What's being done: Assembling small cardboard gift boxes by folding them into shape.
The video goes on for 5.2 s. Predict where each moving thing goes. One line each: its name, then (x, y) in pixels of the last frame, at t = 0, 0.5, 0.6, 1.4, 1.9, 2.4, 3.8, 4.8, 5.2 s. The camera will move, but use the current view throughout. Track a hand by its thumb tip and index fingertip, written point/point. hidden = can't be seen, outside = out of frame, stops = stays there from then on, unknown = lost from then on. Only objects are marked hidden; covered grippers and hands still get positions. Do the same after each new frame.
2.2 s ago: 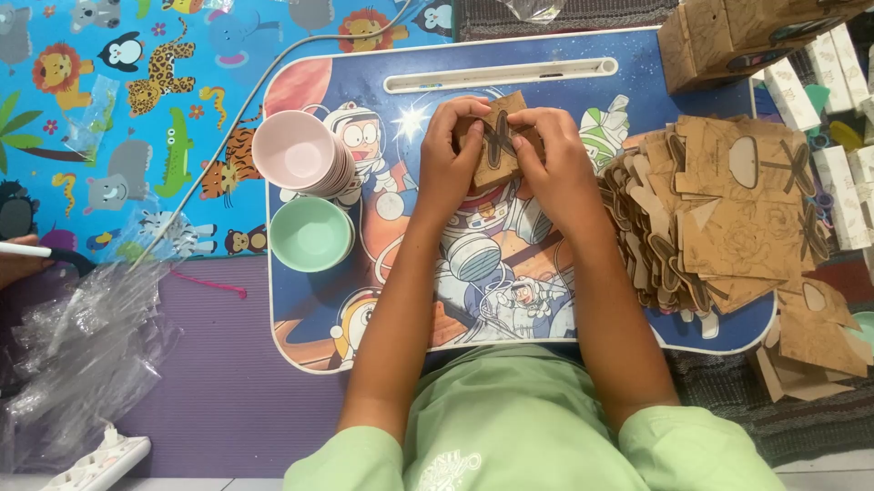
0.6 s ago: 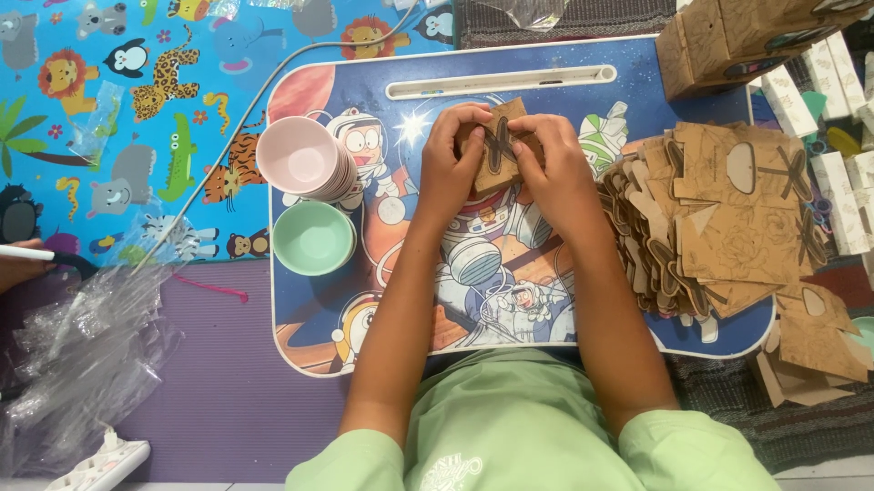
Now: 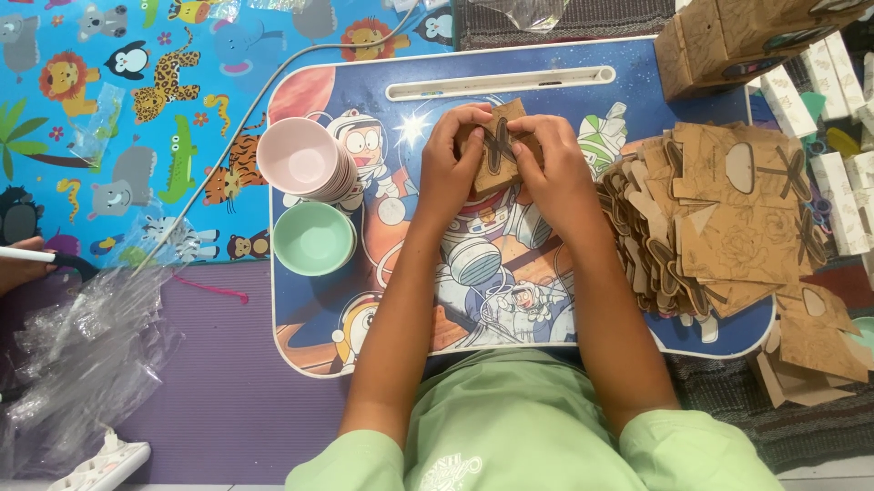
folded brown cardboard gift box with bow: (497, 147) (497, 147) (498, 147) (496, 147) (496, 146) (496, 148) (493, 141) (497, 134) (502, 123)
left hand: (477, 129)/(489, 119) (478, 129)/(488, 118) (477, 127)/(487, 118) (477, 129)/(488, 119) (477, 128)/(487, 120) (476, 129)/(487, 122) (466, 125)/(476, 118) (460, 117)/(470, 111) (457, 113)/(458, 96)
right hand: (519, 145)/(511, 126) (519, 144)/(511, 125) (519, 146)/(510, 125) (519, 145)/(511, 126) (519, 146)/(511, 127) (519, 148)/(517, 135) (461, 200)/(494, 150) (476, 187)/(501, 141) (488, 166)/(514, 125)

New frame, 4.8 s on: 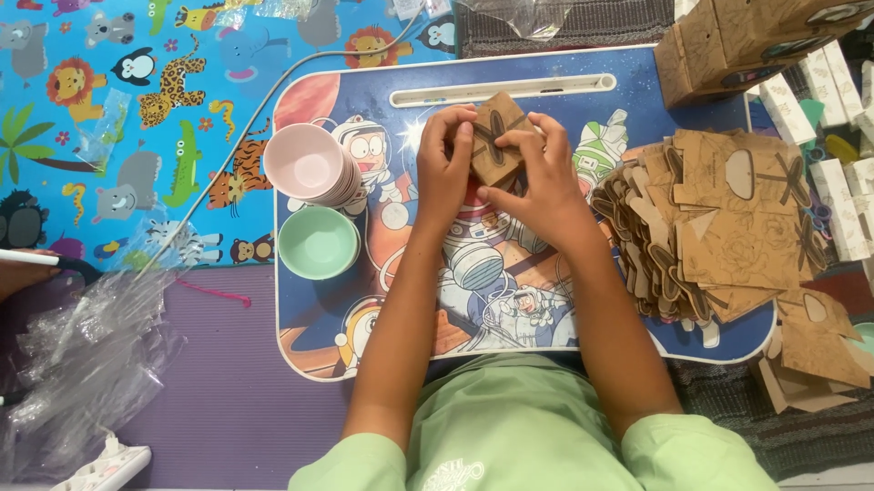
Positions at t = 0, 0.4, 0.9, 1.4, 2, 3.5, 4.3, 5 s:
folded brown cardboard gift box with bow: (500, 140) (505, 129) (510, 118) (509, 114) (506, 114) (507, 114) (500, 127) (511, 134)
left hand: (464, 123)/(473, 118) (460, 120)/(462, 103) (468, 132)/(469, 95) (463, 130)/(466, 92) (463, 132)/(463, 92) (456, 130)/(466, 92) (463, 127)/(470, 95) (492, 150)/(483, 98)
right hand: (479, 192)/(504, 147) (491, 172)/(516, 131) (532, 154)/(535, 113) (544, 138)/(543, 94) (502, 156)/(545, 85) (514, 147)/(539, 99) (523, 145)/(513, 130) (526, 136)/(547, 96)

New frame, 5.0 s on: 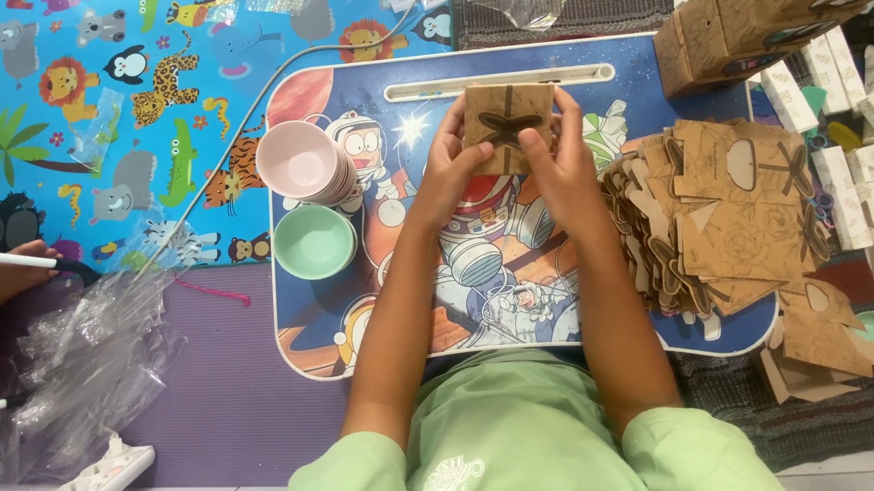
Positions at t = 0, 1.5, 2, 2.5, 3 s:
folded brown cardboard gift box with bow: (508, 128) (486, 120) stops
left hand: (488, 145)/(479, 91) (467, 116)/(460, 92) stops
right hand: (523, 130)/(544, 88) (529, 123)/(528, 107) (527, 124)/(526, 103) stops

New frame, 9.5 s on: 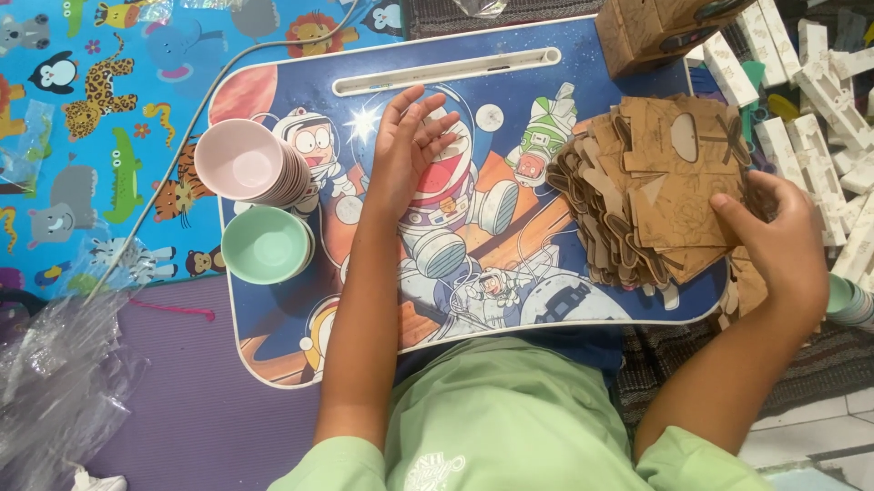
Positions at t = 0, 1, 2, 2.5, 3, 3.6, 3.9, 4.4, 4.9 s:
flat brown cardboard box blank with window: (683, 173) (669, 175) (661, 178) (646, 169) (505, 140) (467, 99) (461, 111) (461, 128) (456, 126)
left hand: (417, 107)/(422, 90) (416, 107)/(422, 91) (416, 106)/(421, 89) (415, 107)/(422, 89) (427, 113)/(437, 93) (393, 110)/(390, 95) (392, 110)/(392, 93) (400, 108)/(394, 78) (398, 117)/(413, 92)
right hand: (715, 196)/(750, 174) (718, 173)/(731, 171) (720, 161)/(729, 160) (722, 139)/(730, 140) (532, 107)/(535, 108) (537, 127)/(565, 77) (534, 125)/(534, 114) (550, 120)/(537, 140) (545, 127)/(550, 119)

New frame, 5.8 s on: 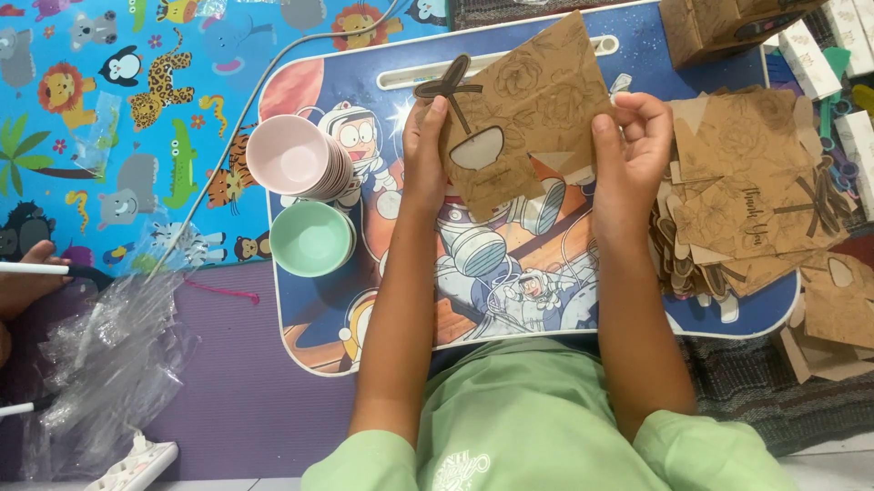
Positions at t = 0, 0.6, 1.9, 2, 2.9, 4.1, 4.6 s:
flat brown cardboard box blank with window: (522, 120) (517, 122) (544, 103) (545, 102) (552, 103) (548, 105) (527, 112)
left hand: (440, 101)/(450, 96) (435, 96)/(443, 93) (466, 107)/(450, 76) (467, 108)/(451, 75) (475, 111)/(456, 88) (466, 106)/(462, 96) (447, 101)/(447, 91)
right hand: (603, 119)/(621, 103) (590, 124)/(608, 107) (615, 119)/(636, 106) (618, 119)/(637, 105) (622, 116)/(644, 103) (623, 120)/(643, 104) (602, 123)/(614, 94)

